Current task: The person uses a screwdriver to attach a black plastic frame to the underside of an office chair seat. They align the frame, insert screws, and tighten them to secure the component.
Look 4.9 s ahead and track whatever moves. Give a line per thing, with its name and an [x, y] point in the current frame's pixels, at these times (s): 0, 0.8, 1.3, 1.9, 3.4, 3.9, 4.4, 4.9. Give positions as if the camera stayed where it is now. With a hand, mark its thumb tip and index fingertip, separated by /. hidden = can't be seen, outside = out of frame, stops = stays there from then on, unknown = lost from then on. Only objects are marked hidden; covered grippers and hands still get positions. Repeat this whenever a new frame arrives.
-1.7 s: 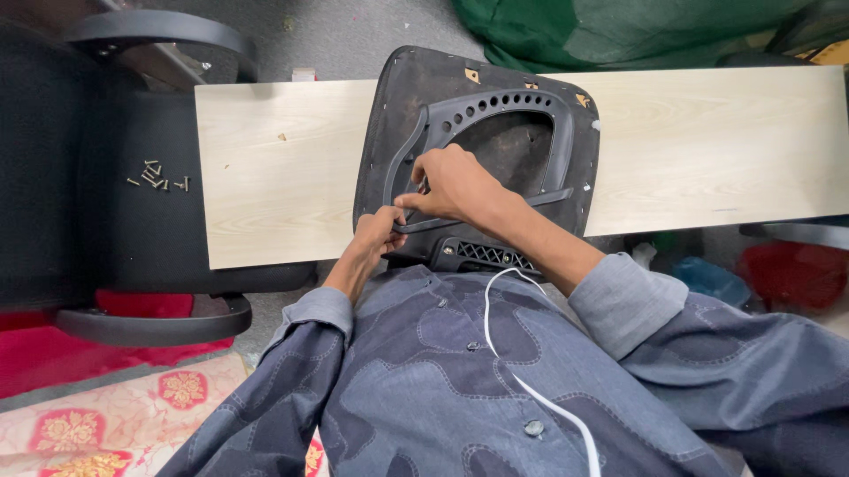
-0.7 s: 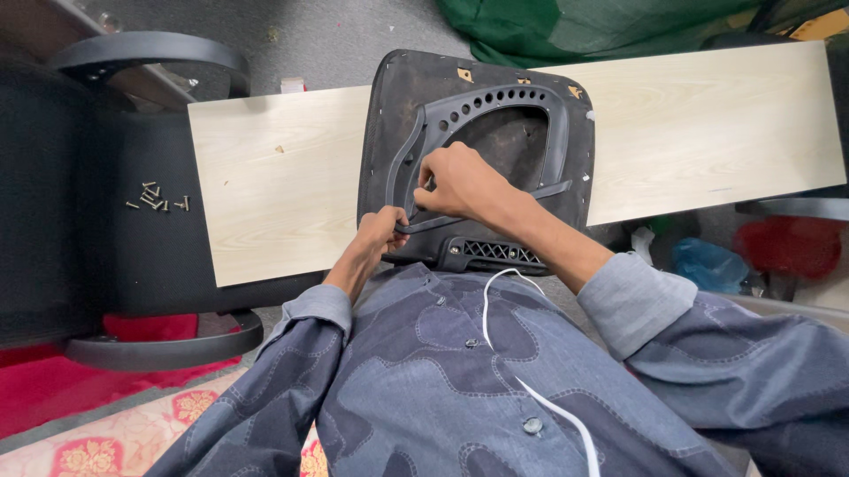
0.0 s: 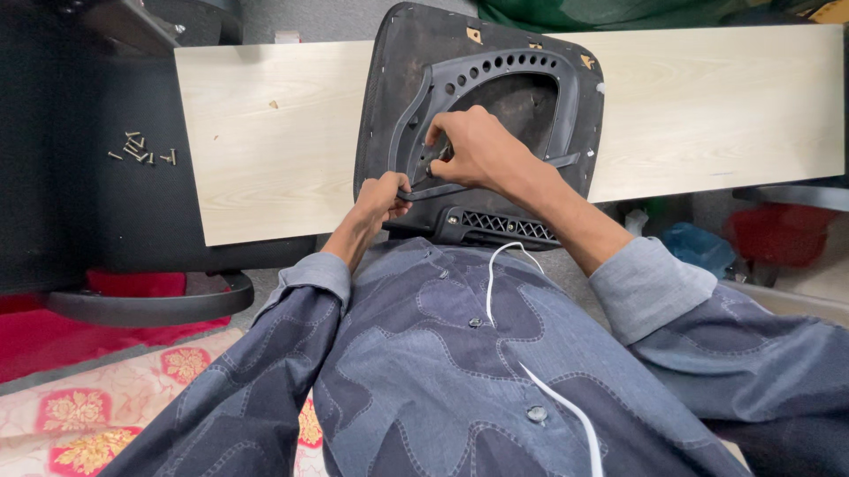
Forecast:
black plastic armrest frame: [459, 80] [447, 88] [441, 94] [440, 93] [450, 82] [450, 82] [450, 82] [458, 84]
black and red screwdriver: [439, 159] [420, 175] [417, 195] [420, 192] [543, 177] [565, 178] [568, 175] [573, 165]
left hand: [405, 183]/[405, 193] [396, 201]/[399, 200] [389, 208]/[389, 204] [386, 215]/[388, 220] [440, 159]/[440, 166] [461, 146]/[458, 140] [482, 159]/[478, 154] [496, 188]/[494, 176]
right hand: [440, 161]/[436, 140] [426, 178]/[416, 156] [411, 187]/[415, 175] [422, 194]/[422, 182] [549, 186]/[550, 167] [568, 186]/[568, 167] [571, 182]/[574, 165] [573, 167]/[579, 157]

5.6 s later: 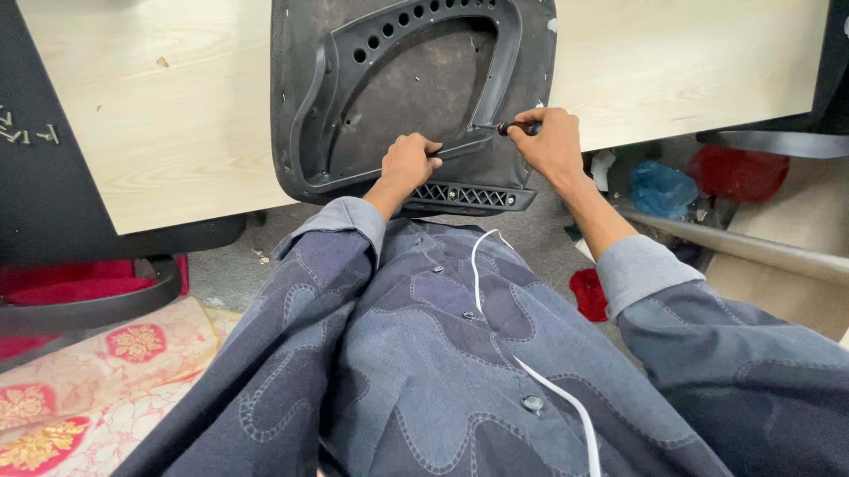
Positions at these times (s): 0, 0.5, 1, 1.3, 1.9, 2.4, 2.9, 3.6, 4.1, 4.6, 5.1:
black plastic armrest frame: [387, 33] [375, 34] [375, 31] [375, 32] [379, 39] [374, 36] [373, 18] [384, 22] stops
black and red screwdriver: [511, 129] [491, 121] [471, 124] [496, 112] [484, 132] [471, 118] [469, 113] hidden hidden hidden hidden
left hand: [438, 163]/[439, 143] [433, 163]/[433, 144] [435, 161]/[435, 143] [436, 164]/[436, 143] [434, 161]/[419, 141] [476, 146]/[452, 82] [462, 142]/[473, 111] [473, 111]/[449, 111] [450, 147]/[445, 123] [457, 129]/[438, 125] [459, 127]/[429, 129]
right hand: [512, 130]/[518, 124] [492, 126]/[491, 109] [499, 137]/[474, 125] [483, 120]/[503, 91] [491, 132]/[484, 126] [473, 137]/[458, 114] [474, 141]/[458, 108] [474, 148]/[468, 119] stops

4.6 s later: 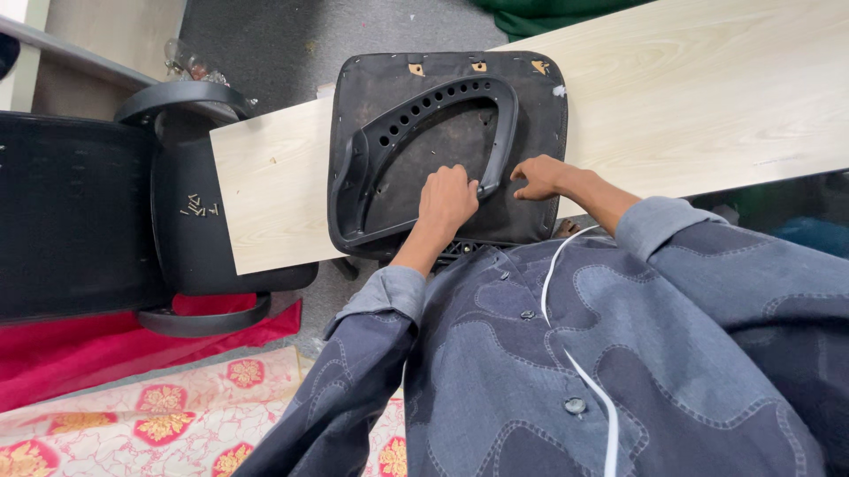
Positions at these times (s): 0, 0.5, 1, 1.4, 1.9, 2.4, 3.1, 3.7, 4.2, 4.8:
black and red screwdriver: hidden hidden hidden hidden hidden [485, 175] [480, 174] [482, 173] [466, 173] [483, 166]
left hand: [475, 183]/[461, 183] [475, 181]/[454, 187] [473, 183]/[457, 182] [472, 161]/[451, 176] [479, 152]/[457, 179] [486, 190]/[487, 162] [467, 184]/[480, 158] [473, 178]/[480, 157] [468, 187]/[449, 154] [510, 221]/[487, 185]
right hand: [518, 197]/[515, 177] [520, 194]/[516, 174] [520, 194]/[516, 173] [509, 189]/[505, 170] [484, 189]/[481, 175] [484, 189]/[475, 175] [478, 189]/[474, 173] [477, 190]/[471, 172] [488, 173]/[476, 171] [496, 175]/[485, 165]

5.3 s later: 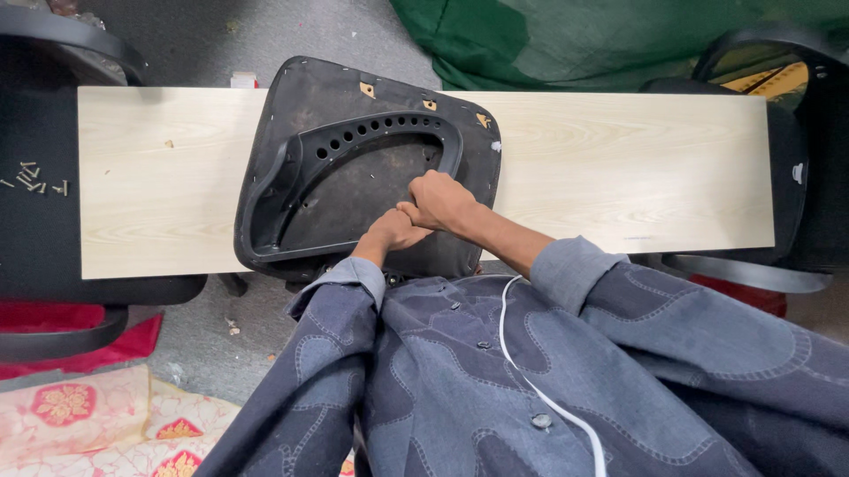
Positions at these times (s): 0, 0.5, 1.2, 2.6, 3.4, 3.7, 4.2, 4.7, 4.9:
black and red screwdriver: hidden hidden [423, 219] [453, 218] [451, 216] [453, 216] [478, 221] [484, 219] [489, 222]
left hand: [432, 230]/[413, 222] [423, 233]/[417, 230] [422, 225]/[413, 226] [437, 248]/[427, 229] [437, 250]/[427, 227] [439, 248]/[427, 226] [441, 243]/[425, 224] [418, 220]/[422, 217] [418, 217]/[417, 216]
right hand: [402, 208]/[420, 203] [416, 216]/[411, 207] [431, 222]/[424, 213] [452, 217]/[465, 211] [450, 211]/[458, 211] [452, 215]/[460, 208] [480, 220]/[487, 214] [486, 220]/[492, 213] [490, 221]/[499, 215]

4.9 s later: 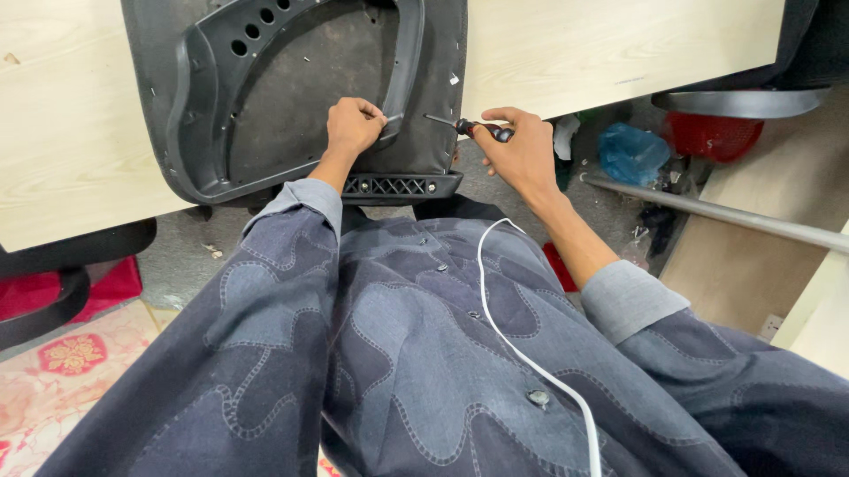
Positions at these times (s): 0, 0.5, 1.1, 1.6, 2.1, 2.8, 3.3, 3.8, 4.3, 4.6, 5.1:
black plastic armrest frame: [267, 20] [267, 20] [267, 20] [267, 20] [267, 20] [263, 31] [251, 45] [307, 86] [324, 46] [319, 52] [293, 51]
black and red screwdriver: [474, 129] [474, 129] [473, 129] [471, 125] [466, 117] [480, 110] [509, 106] [511, 87] [491, 104] [452, 128] [439, 145]
left hand: [381, 120]/[378, 117] [378, 114]/[362, 104] [380, 116]/[367, 102] [386, 114]/[369, 99] [315, 86]/[308, 90] [400, 134]/[370, 101] [374, 147]/[340, 121] [389, 201]/[373, 167] [343, 177]/[342, 167] [347, 183]/[346, 168] [365, 187]/[360, 169]
right hand: [476, 129]/[485, 116] [479, 129]/[486, 118] [477, 130]/[485, 119] [474, 126]/[483, 114] [469, 120]/[477, 108] [484, 113]/[491, 100] [516, 108]/[518, 94] [519, 91]/[519, 75] [501, 107]/[502, 92] [459, 132]/[464, 118] [442, 151]/[449, 139]

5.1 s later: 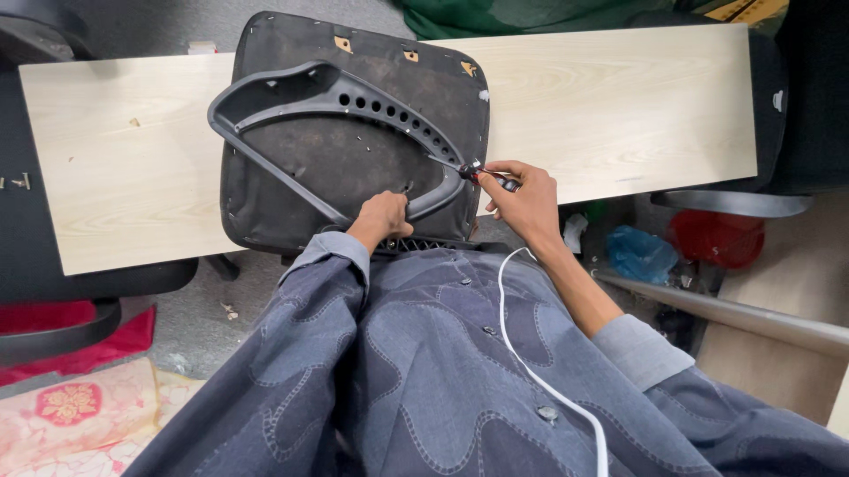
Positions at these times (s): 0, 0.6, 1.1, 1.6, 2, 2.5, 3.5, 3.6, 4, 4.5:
black plastic armrest frame: [374, 107] [363, 116] [391, 127] [389, 133] [394, 133] [398, 134] [391, 131] [391, 130] [396, 137] [391, 130]
black and red screwdriver: [478, 174] [474, 152] [477, 156] [474, 171] [470, 177] [476, 191] [464, 193] [460, 188] [461, 187] [462, 201]
left hand: [404, 227]/[399, 214] [391, 223]/[390, 211] [380, 238]/[380, 228] [381, 254]/[378, 232] [412, 252]/[410, 228] [405, 237]/[408, 232] [371, 242]/[371, 223] [370, 243]/[366, 218] [385, 235]/[371, 212] [426, 226]/[425, 214]
right hand: [481, 176]/[485, 171] [482, 153]/[481, 145] [486, 158]/[484, 149] [481, 176]/[481, 164] [475, 187]/[475, 169] [471, 199]/[470, 181] [457, 197]/[460, 179] [457, 194]/[461, 176] [455, 187]/[462, 173] [452, 203]/[459, 189]

